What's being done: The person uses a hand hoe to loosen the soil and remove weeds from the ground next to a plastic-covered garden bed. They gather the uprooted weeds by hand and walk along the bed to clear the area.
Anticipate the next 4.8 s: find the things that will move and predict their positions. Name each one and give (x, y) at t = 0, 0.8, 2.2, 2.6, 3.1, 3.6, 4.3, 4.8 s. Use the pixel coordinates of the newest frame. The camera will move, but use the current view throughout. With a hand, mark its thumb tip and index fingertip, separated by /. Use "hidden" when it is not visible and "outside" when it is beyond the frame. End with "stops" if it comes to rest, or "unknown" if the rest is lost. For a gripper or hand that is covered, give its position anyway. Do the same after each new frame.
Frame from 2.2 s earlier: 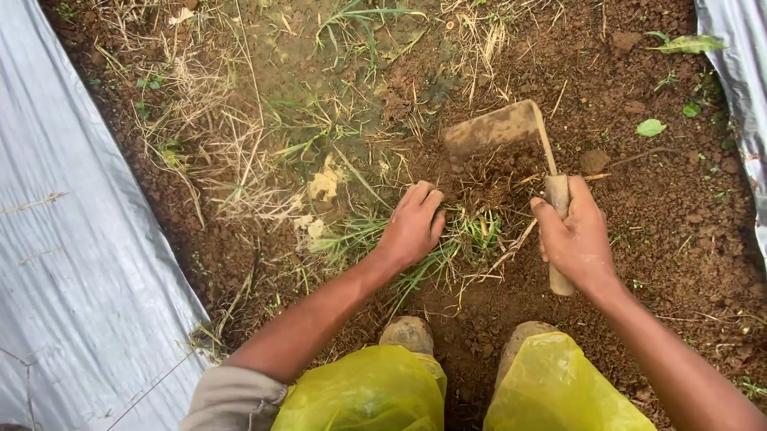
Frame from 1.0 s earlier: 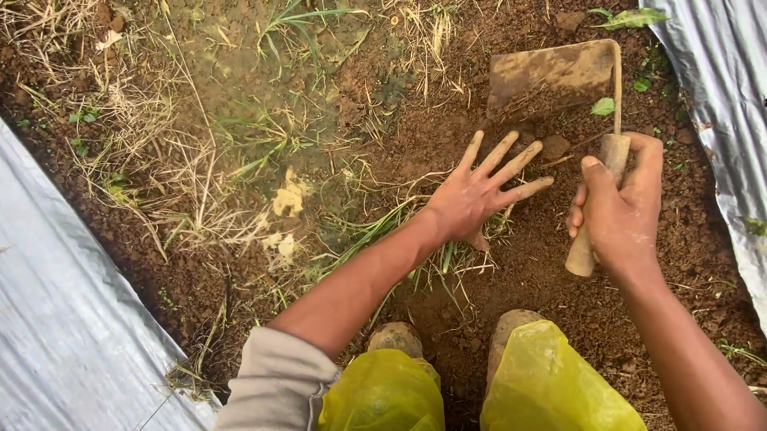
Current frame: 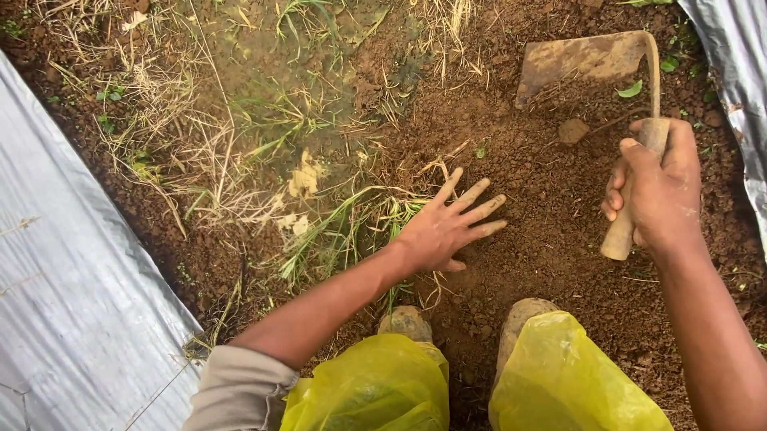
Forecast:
hand hoe with wooden handle: (656, 102) (649, 106) (415, 95) (399, 121) (421, 97) (429, 123) (446, 162) (497, 87)
bunch of green grassy weeds: (372, 230) (316, 254) (325, 255) stops
left hand: (466, 277)/(511, 224) (388, 245)/(387, 204) (354, 157)/(358, 171) (352, 154)/(359, 168) (352, 168)/(345, 150) (387, 198)/(394, 157) (409, 204)/(410, 163) (402, 200)/(403, 184)
right hand: (626, 141)/(634, 131) (618, 148)/(622, 135) (424, 141)/(419, 133) (411, 169)/(405, 163) (417, 144)/(414, 134) (427, 167)/(425, 161) (438, 204)/(436, 201) (476, 129)/(475, 121)

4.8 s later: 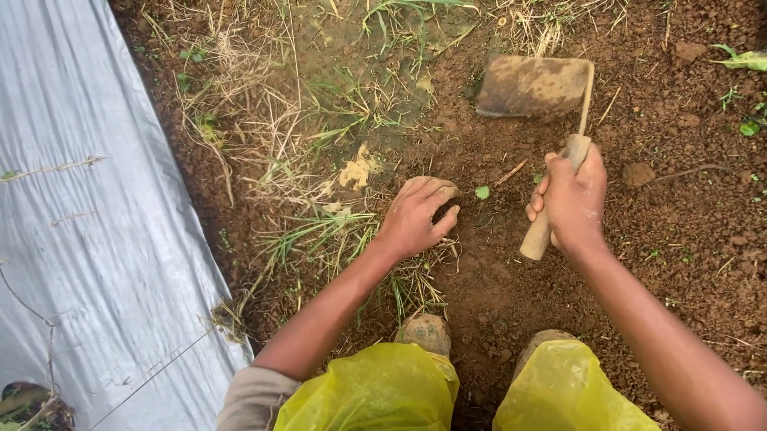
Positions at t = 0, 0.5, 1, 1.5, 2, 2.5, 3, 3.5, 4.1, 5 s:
hand hoe with wooden handle: (584, 120) (531, 187) (575, 125) (497, 137) (472, 155) (472, 184) (503, 155) (550, 148) (628, 143) (627, 149)
bunch of green grassy weeds: (372, 249) (372, 249) (372, 249) (372, 249) (372, 249) (372, 249) (366, 251) (397, 235) (462, 196) (491, 193)
left hand: (455, 210)/(458, 195) (431, 154)/(430, 136) (435, 205)/(429, 199) (404, 173)/(398, 170) (397, 188)/(392, 176) (413, 193)/(396, 165) (419, 266)/(393, 202) (450, 239)/(419, 178) (445, 209)/(408, 162) (482, 227)/(471, 193)
right hand: (552, 155)/(552, 148) (513, 229)/(510, 223) (548, 163)/(550, 163) (491, 178)/(487, 172) (479, 197)/(475, 190) (475, 224)/(472, 221) (501, 196)/(498, 189) (538, 186)/(539, 187) (599, 176)/(604, 179) (601, 192)/(603, 184)

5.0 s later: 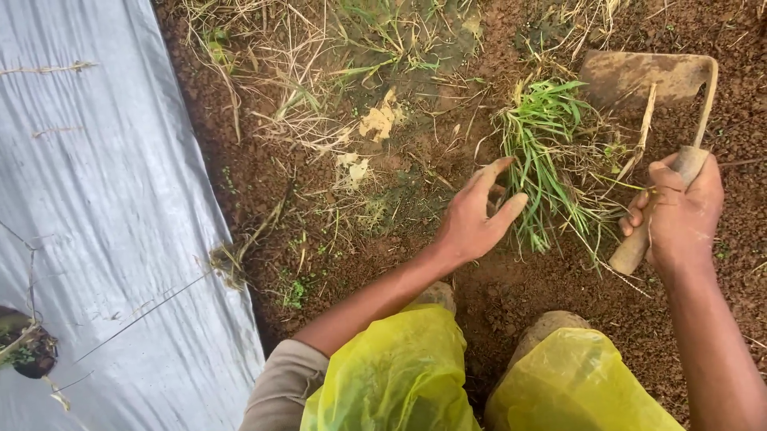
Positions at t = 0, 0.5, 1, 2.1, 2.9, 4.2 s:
bunch of green grassy weeds: (549, 156) (532, 160) (532, 160) (532, 160) (532, 160) (550, 163)
left hand: (521, 196)/(510, 158) (437, 169)/(420, 161) (445, 195)/(444, 186) (464, 193)/(452, 177) (398, 156)/(409, 147) (518, 209)/(524, 188)

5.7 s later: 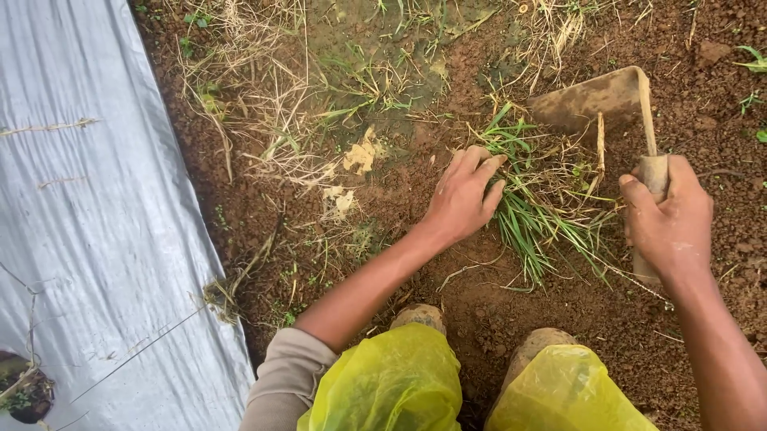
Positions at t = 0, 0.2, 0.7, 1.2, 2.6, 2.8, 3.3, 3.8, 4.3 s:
hand hoe with wooden handle: (650, 135) (689, 99) (635, 26) outside (430, 13) (437, 56) (459, 27) (456, 89) (460, 19)
bunch of green grassy weeds: (533, 194) (523, 197) (515, 196) stops
small green grass tuft: (369, 93) (369, 93) (369, 93) (357, 100) (362, 128) (395, 150) (395, 135) (393, 131) (368, 139)
left hand: (504, 186)/(503, 160) (474, 167)/(486, 134) (396, 94)/(378, 61) (363, 110)/(359, 117) (375, 140)/(379, 139) (402, 165)/(411, 170) (411, 133)/(395, 124) (430, 148)/(417, 105) (421, 130)/(408, 104)
right hand: (630, 178)/(636, 179) (661, 145)/(677, 149) (620, 82)/(638, 80) (419, 27)/(414, 14) (429, 80)/(427, 70) (450, 106)/(449, 103) (468, 80)/(465, 73) (469, 133)/(465, 129) (463, 73)/(466, 67)

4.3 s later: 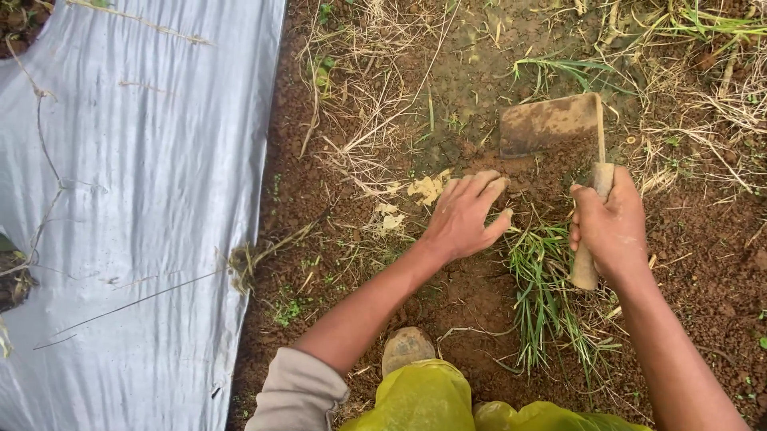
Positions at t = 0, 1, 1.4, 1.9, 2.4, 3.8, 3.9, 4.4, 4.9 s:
hand hoe with wooden handle: (602, 146) (583, 76) (558, 91) (507, 108) (492, 141) (461, 152) (467, 134) (448, 152) (424, 167)
small green grass tuft: (481, 227) (435, 243) stops
left hand: (510, 212)/(505, 179) (431, 141)/(439, 152) (419, 155)/(419, 165) (410, 150)/(407, 156) (412, 169)/(413, 172) (369, 190)/(373, 200) (366, 194)/(372, 201) (370, 203)/(378, 208) (367, 221)/(370, 230)
right hand: (578, 188)/(584, 186) (535, 127)/(549, 114) (538, 144)/(540, 129) (494, 156)/(494, 146) (486, 186)/(485, 175) (465, 197)/(463, 185) (474, 182)/(471, 172) (463, 195)/(462, 191) (448, 207)/(438, 197)

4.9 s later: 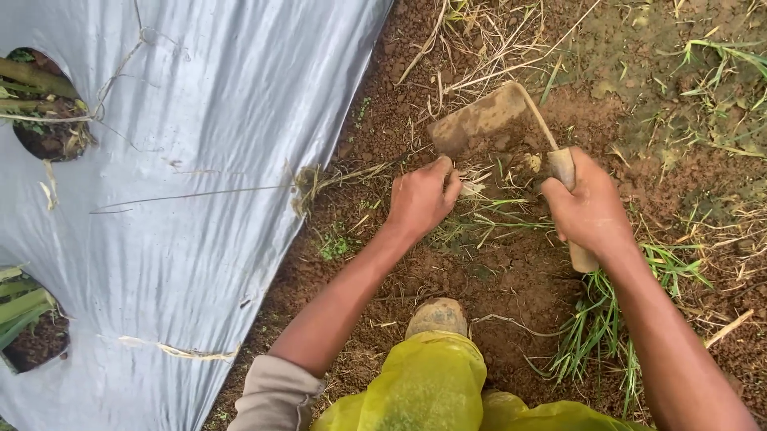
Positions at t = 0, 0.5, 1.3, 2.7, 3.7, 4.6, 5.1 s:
hand hoe with wooden handle: (545, 133) (522, 126) (539, 140) (508, 117) (490, 146) (446, 144) (403, 184)
left hand: (452, 176)/(451, 187) (440, 171)/(434, 157) (464, 166)/(446, 117) (369, 199)/(348, 165) (385, 258)/(385, 257) (352, 240)/(360, 260) (406, 302)/(404, 292)
right hand: (557, 188)/(548, 172) (525, 178)/(523, 153) (541, 190)/(540, 188) (519, 176)/(518, 169) (514, 187)/(515, 193) (467, 180)/(475, 192) (436, 212)/(442, 221)

